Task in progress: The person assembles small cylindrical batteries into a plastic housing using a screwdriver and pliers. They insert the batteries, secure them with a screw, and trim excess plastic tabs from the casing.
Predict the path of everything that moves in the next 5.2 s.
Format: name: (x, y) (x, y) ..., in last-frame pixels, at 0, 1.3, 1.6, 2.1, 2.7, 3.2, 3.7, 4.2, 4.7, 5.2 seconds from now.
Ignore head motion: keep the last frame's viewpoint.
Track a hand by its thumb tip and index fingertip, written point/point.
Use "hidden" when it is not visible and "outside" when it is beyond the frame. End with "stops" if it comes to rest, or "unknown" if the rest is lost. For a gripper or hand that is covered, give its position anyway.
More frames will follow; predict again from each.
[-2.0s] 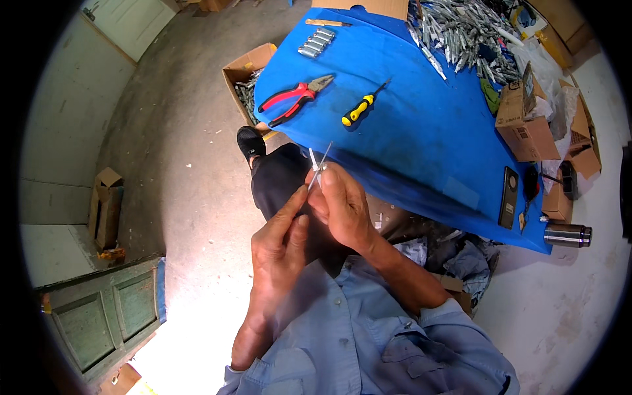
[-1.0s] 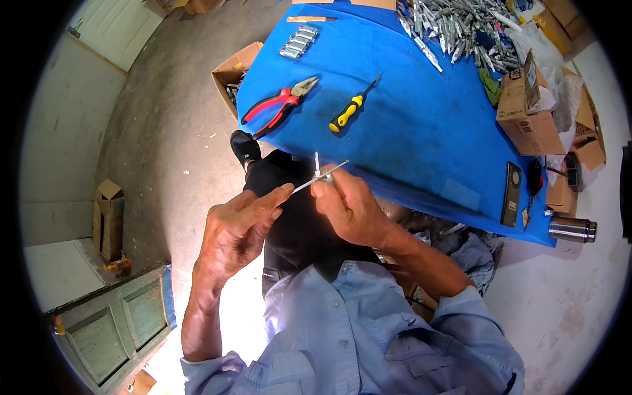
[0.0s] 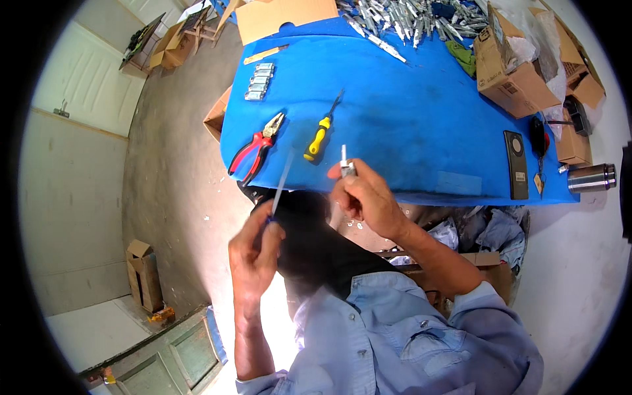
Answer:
blue-handled screwdriver: (275, 205) (298, 112) stops
yellow and black screwdriver: (325, 123) (330, 215) (328, 220) (317, 223) (319, 225) (313, 233) (313, 239) (326, 242) (327, 245) (318, 239)
silver cylindrical battery: (349, 173) (367, 166) (364, 168) (358, 170) (358, 173) (350, 183) (348, 188) (343, 188) (330, 194) (325, 220)
white plastic cap with thin strip: (344, 157) (365, 148) (361, 149) (354, 153) (352, 156) (343, 165) (342, 171) (336, 174) (323, 183) (315, 210)
left hand: (276, 225)/(275, 205) (323, 235)/(319, 214) (319, 239)/(320, 219) (309, 242)/(308, 223) (312, 243)/(311, 224) (314, 240)/(308, 223) (314, 239)/(311, 226) (334, 247)/(330, 226) (335, 243)/(340, 248) (328, 241)/(323, 232)
right hand: (349, 177)/(334, 180) (370, 166)/(349, 163) (363, 170)/(344, 166) (355, 174)/(340, 168) (352, 181)/(338, 171) (343, 191)/(334, 190) (344, 192)/(339, 199) (337, 195)/(337, 195) (328, 215)/(336, 212) (324, 234)/(328, 232)

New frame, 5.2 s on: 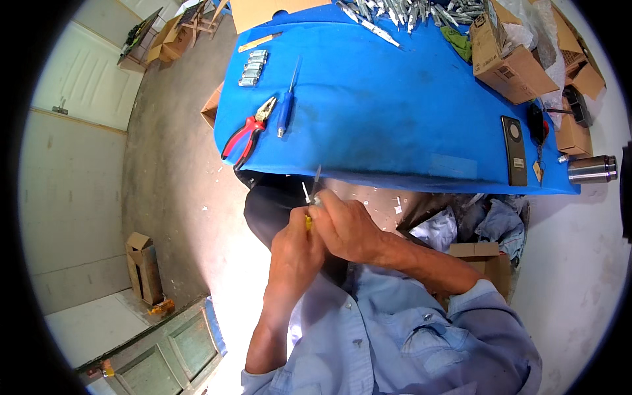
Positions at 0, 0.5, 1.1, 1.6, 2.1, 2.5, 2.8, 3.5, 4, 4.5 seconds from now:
yellow and black screwdriver: (308, 221) (303, 224) (288, 229) (264, 202) (259, 197) (246, 201) (268, 209) (273, 232) (272, 241) (276, 239)
silver cylindrical battery: (316, 202) (318, 210) (317, 210) (319, 215) (314, 210) (313, 217) (327, 201) (324, 210) (317, 216) (317, 214)
white plastic cap with thin strip: (306, 193) (309, 199) (309, 196) (311, 215) (303, 206) (287, 198) (307, 209) hidden hidden hidden
left hand: (319, 224)/(313, 214) (308, 228)/(303, 212) (296, 229)/(293, 216) (304, 201)/(304, 197) (291, 190)/(293, 201) (272, 184)/(277, 200) (298, 202)/(293, 205) (319, 224)/(307, 214) (313, 228)/(302, 222) (313, 225)/(307, 217)
right hand: (315, 216)/(319, 215) (319, 225)/(324, 222) (313, 222)/(319, 218) (319, 218)/(318, 237) (320, 206)/(317, 226) (318, 216)/(313, 228) (332, 206)/(316, 206) (327, 219)/(313, 208) (319, 222)/(309, 215) (322, 221)/(307, 208)

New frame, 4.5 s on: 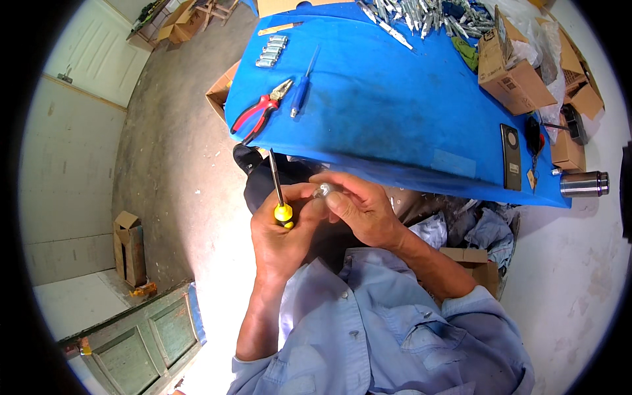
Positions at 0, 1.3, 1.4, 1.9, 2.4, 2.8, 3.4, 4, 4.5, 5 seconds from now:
yellow and black screwdriver: (283, 211) (278, 210) (277, 209) (272, 204) (268, 202) (254, 206) (189, 391) (229, 393) (235, 260) (224, 257)
silver cylindrical battery: (326, 191) (318, 190) (318, 190) (317, 192) (313, 195) (318, 190) (335, 171) (333, 168) (350, 142) (345, 83)
left hand: (322, 200)/(316, 192) (319, 200)/(313, 189) (318, 200)/(312, 188) (308, 195)/(306, 186) (302, 192)/(302, 189) (282, 193)/(285, 186) outside outside/(278, 391) (242, 253)/(251, 239) (230, 247)/(235, 247)
right hand: (331, 197)/(316, 185) (327, 194)/(320, 181) (326, 195)/(319, 179) (324, 195)/(318, 175) (319, 196)/(312, 181) (329, 182)/(317, 175) (349, 157)/(332, 155) (347, 157)/(336, 147) (356, 141)/(347, 125) (344, 93)/(347, 79)

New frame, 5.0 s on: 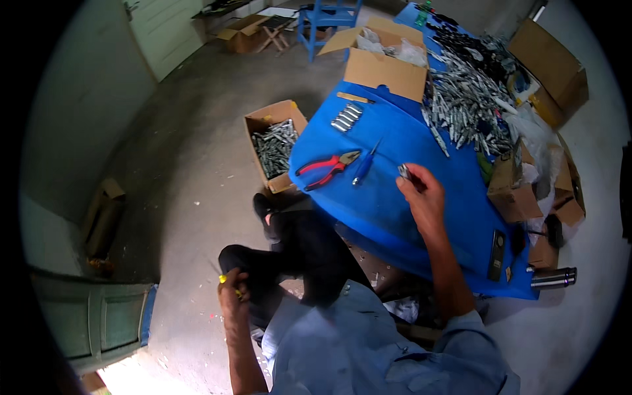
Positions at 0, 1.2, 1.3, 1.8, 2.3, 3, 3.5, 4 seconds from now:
yellow and black screwdriver: (223, 278) (215, 284) (215, 283) (214, 284) (213, 285) (231, 261) (283, 171) (326, 147)
silver cylindrical battery: (406, 174) (336, 129) stops
left hand: (234, 271)/(238, 273) (223, 276)/(227, 276) (222, 276)/(227, 276) (222, 277)/(226, 277) (221, 277)/(225, 277) (228, 261)/(231, 261) (286, 178)/(279, 168) (320, 146)/(318, 136)
right hand: (399, 179)/(402, 168) (335, 135)/(341, 130) (336, 134)/(342, 130) (336, 133)/(343, 132) (356, 133)/(363, 129) (407, 164)/(410, 158) (404, 168)/(405, 167) (402, 168)/(403, 166)

